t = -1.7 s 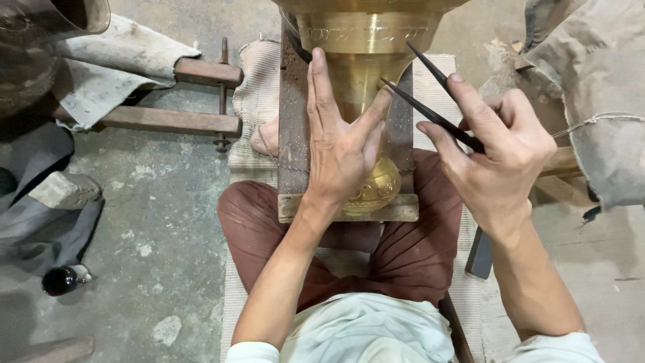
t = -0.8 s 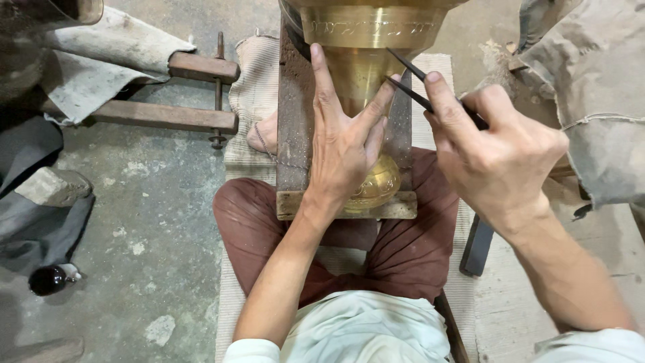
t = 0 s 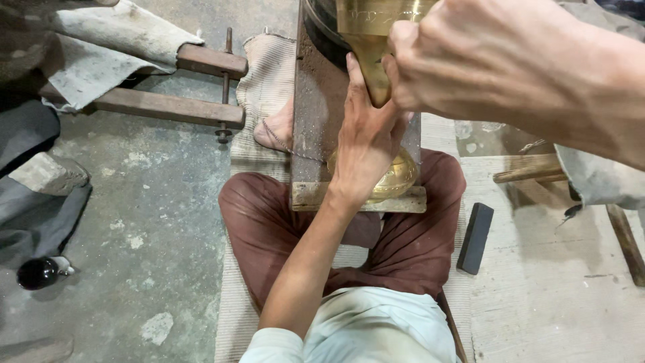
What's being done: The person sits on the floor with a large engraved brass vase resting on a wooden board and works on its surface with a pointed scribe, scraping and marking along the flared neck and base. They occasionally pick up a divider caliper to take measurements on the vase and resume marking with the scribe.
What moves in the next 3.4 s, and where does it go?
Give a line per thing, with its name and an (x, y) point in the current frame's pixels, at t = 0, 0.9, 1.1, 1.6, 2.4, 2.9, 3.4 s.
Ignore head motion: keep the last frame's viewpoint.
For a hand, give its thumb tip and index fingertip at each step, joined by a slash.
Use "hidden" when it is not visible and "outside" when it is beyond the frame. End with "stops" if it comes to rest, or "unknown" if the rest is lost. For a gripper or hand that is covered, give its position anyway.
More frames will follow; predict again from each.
large engraved brass vase: (375, 50) (392, 57) (398, 56) (396, 58) (366, 58) stops
black metal divider caliper: hidden (454, 52) (470, 54) (440, 61) hidden hidden hidden
left hand: (404, 110)/(398, 67) (402, 115)/(423, 74) (404, 108)/(428, 71) (409, 111)/(419, 77) (388, 113)/(404, 91) (398, 111)/(402, 81) (397, 107)/(388, 67)
right hand: (462, 42)/(480, 34) (482, 64)/(427, 46) (484, 68)/(442, 44) (469, 76)/(432, 50) (434, 63)/(444, 38) (427, 68)/(448, 49) (419, 74)/(450, 59)

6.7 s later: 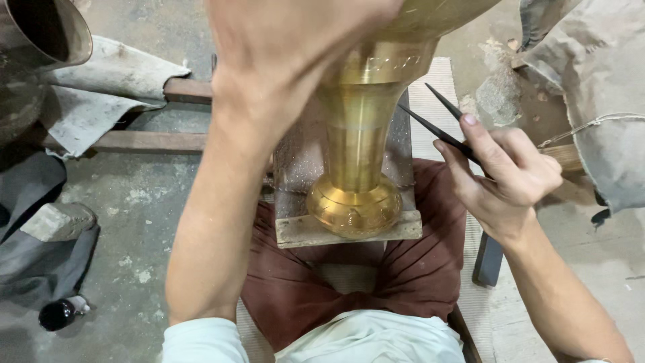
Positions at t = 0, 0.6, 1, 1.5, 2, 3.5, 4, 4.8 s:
large engraved brass vase: hidden (339, 86) (341, 81) (342, 84) (326, 92) (322, 94) (338, 100) (394, 87)
black metal divider caliper: (464, 139) (430, 141) (427, 134) (425, 127) (337, 122) (306, 127) (389, 137) (519, 143)
right hand: (443, 143)/(466, 116) (415, 141)/(425, 108) (419, 138)/(424, 107) (435, 136)/(388, 110) (395, 126)/(329, 116) (344, 141)/(352, 111) (405, 176)/(354, 130) (496, 148)/(528, 119)

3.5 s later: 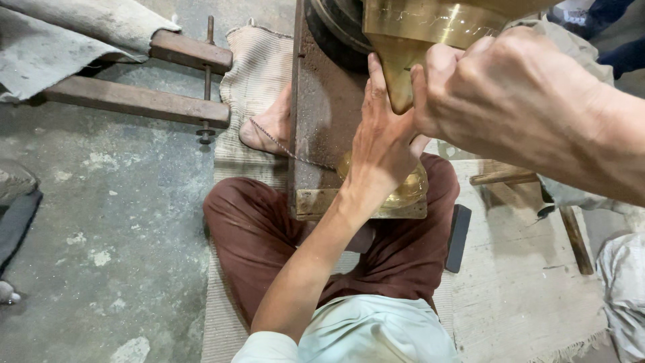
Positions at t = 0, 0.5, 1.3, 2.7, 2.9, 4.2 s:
large engraved brass vase: (413, 45) (429, 53) (481, 50) (487, 61) (500, 59) (502, 52)
black metal divider caliper: (412, 69) (504, 84) (569, 117) (519, 174) (522, 177) (538, 195)
left hand: (432, 124)/(427, 70) (426, 137)/(419, 75) (455, 131)/(439, 68) (461, 138)/(434, 77) (474, 135)/(441, 81) (554, 212)/(546, 199)
right hand: (459, 84)/(474, 53) (502, 127)/(472, 73) (544, 122)/(585, 94) (505, 168)/(516, 155) (513, 169)/(524, 156) (528, 184)/(534, 177)

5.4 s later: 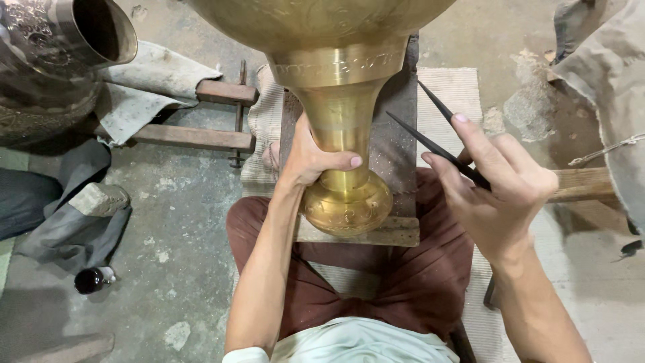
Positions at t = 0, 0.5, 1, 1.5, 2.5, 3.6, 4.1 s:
large engraved brass vase: (337, 77) (348, 75) (351, 77) (352, 76) (351, 74) (328, 67) (327, 64)
black metal divider caliper: (456, 156) (453, 143) (449, 147) (439, 136) (435, 137) (338, 163) (334, 164)
left hand: (359, 160)/(344, 101) (356, 157)/(354, 102) (368, 155)/(343, 94) (372, 155)/(376, 125) (369, 158)/(376, 112) (348, 154)/(353, 110) (348, 154)/(351, 110)
right hand: (432, 155)/(463, 121) (426, 146)/(457, 108) (422, 153)/(454, 117) (424, 142)/(443, 108) (418, 141)/(437, 107) (338, 171)/(323, 123) (337, 166)/(318, 118)

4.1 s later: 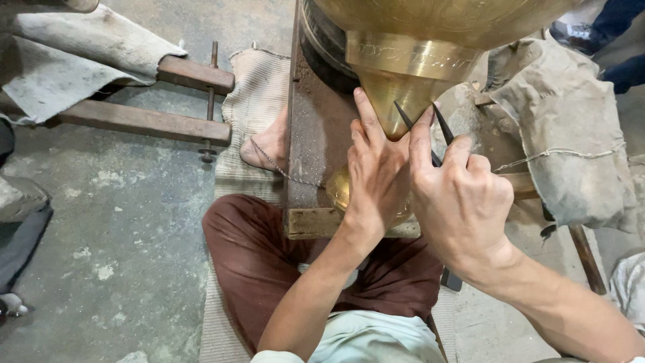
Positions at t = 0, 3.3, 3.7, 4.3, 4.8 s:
black metal divider caliper: (436, 153) (502, 135) (494, 136) (482, 133) (474, 134)
right hand: (434, 155)/(427, 108) (491, 142)/(499, 109) (482, 141)/(491, 110) (471, 139)/(478, 109) (472, 142)/(469, 113)

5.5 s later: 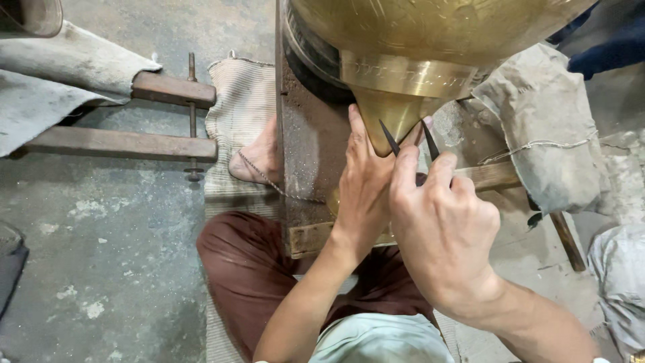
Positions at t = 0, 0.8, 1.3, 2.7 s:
large engraved brass vase: (408, 67) (393, 61) stops
black metal divider caliper: (421, 166) (382, 157) (383, 156) (393, 151)
left hand: (414, 163)/(419, 116) (393, 154)/(395, 119) (391, 151)/(401, 113) (390, 152)/(399, 115)
right hand: (420, 179)/(419, 149) (378, 175)/(378, 131) (380, 174)/(379, 132) (386, 164)/(384, 128)

